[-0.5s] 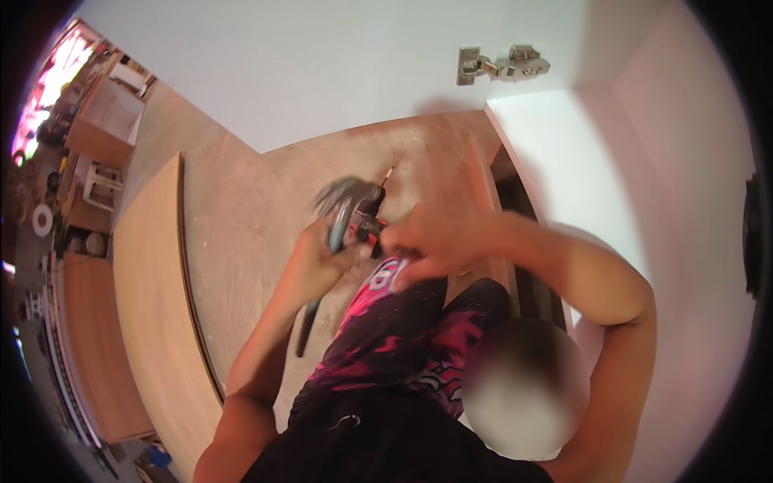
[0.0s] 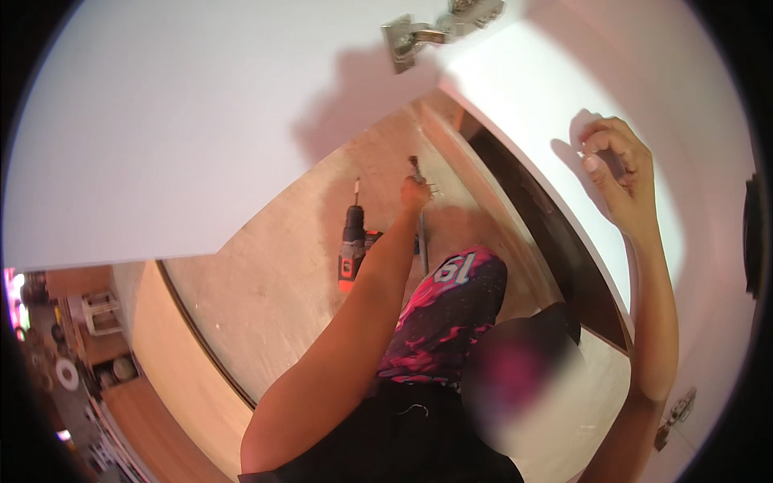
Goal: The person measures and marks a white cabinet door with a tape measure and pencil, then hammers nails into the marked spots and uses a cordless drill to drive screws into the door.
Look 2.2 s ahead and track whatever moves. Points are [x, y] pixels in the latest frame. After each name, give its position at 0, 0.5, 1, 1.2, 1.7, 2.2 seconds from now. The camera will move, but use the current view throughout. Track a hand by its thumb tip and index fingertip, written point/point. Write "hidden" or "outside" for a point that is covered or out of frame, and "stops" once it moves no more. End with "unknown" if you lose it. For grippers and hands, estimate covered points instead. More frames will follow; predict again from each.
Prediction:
claw hammer: [420, 208] [403, 207] [416, 206] [416, 206] [416, 206] hidden
orange and black cordless drill: [353, 250] [353, 250] [341, 267] [343, 260] [321, 295] [367, 340]
left hand: [427, 180]/[420, 181] [412, 191]/[396, 196] [353, 236]/[334, 221] [339, 234]/[344, 236] [295, 228]/[340, 250] [353, 343]/[382, 257]
right hand: [591, 154]/[597, 155] [585, 150]/[589, 160] [578, 156]/[581, 166] [571, 161]/[579, 166] [563, 142]/[581, 158] [658, 384]/[657, 372]

